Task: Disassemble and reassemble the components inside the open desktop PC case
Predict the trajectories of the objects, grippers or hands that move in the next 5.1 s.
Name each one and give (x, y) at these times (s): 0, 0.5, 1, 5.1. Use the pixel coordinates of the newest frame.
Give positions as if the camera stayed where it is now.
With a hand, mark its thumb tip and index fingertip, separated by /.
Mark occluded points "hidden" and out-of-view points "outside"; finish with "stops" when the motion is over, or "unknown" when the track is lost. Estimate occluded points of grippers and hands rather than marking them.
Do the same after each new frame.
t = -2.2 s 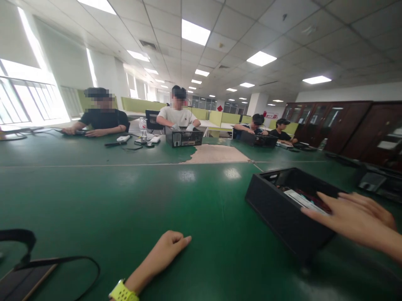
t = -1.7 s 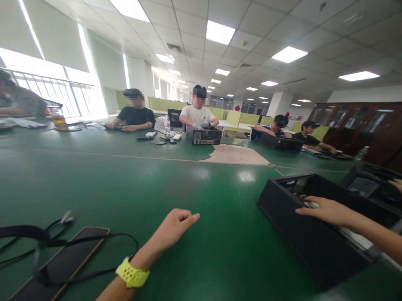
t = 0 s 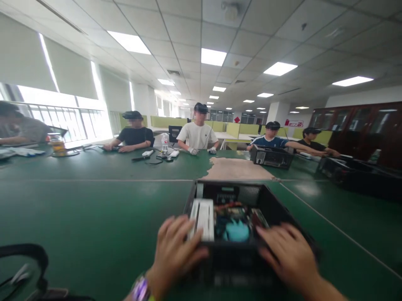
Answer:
black PC case with teal fan: (231, 222) (216, 158) (216, 158) hidden

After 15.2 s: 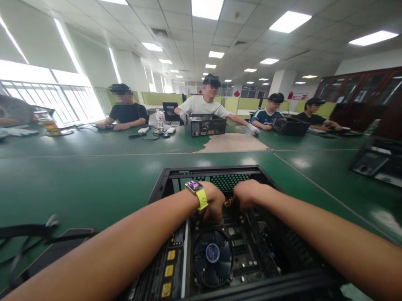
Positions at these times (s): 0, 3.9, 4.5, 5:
black PC case with metal interior: hidden (227, 138) (267, 127) (267, 127)
green RAM stick: hidden (182, 183) (210, 239) (226, 239)
right hand: (245, 218)/(242, 211) (218, 160)/(228, 147) (220, 239)/(223, 243) (222, 244)/(217, 243)

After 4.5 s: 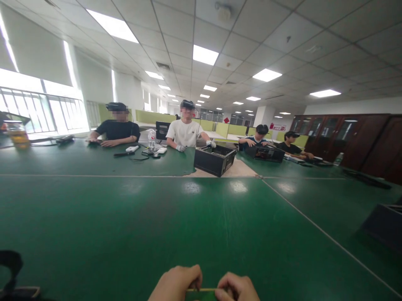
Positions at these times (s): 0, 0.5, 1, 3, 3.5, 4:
black PC case with teal fan: hidden hidden (342, 261) (255, 262) (195, 157) (195, 157)
green RAM stick: (202, 294) (224, 294) (365, 232) hidden (209, 184) (239, 269)
left hand: outside/(197, 295) (218, 297)/outside (211, 279)/(200, 298) outside (206, 208)/(205, 210) (181, 270)/(169, 278)
right hand: (215, 294)/(217, 299) outside (352, 218)/(370, 248) outside (204, 176)/(202, 177) (222, 268)/(228, 285)

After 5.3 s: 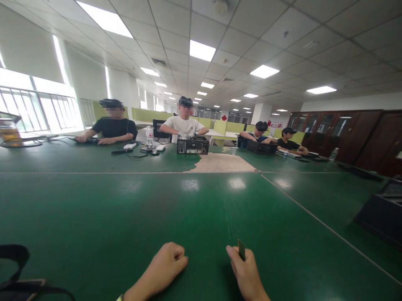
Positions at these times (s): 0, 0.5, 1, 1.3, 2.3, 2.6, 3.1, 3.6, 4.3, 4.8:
black PC case with black fan: (383, 222) (333, 237) (288, 251) (242, 264) (218, 178) (211, 151) stops
green RAM stick: (242, 251) (261, 236) (282, 219) (264, 225) (222, 237) hidden hidden hidden hidden hidden
left hand: (186, 259)/(174, 264) (187, 258)/(175, 263) (184, 190)/(167, 207) (226, 224)/(224, 217) unknown

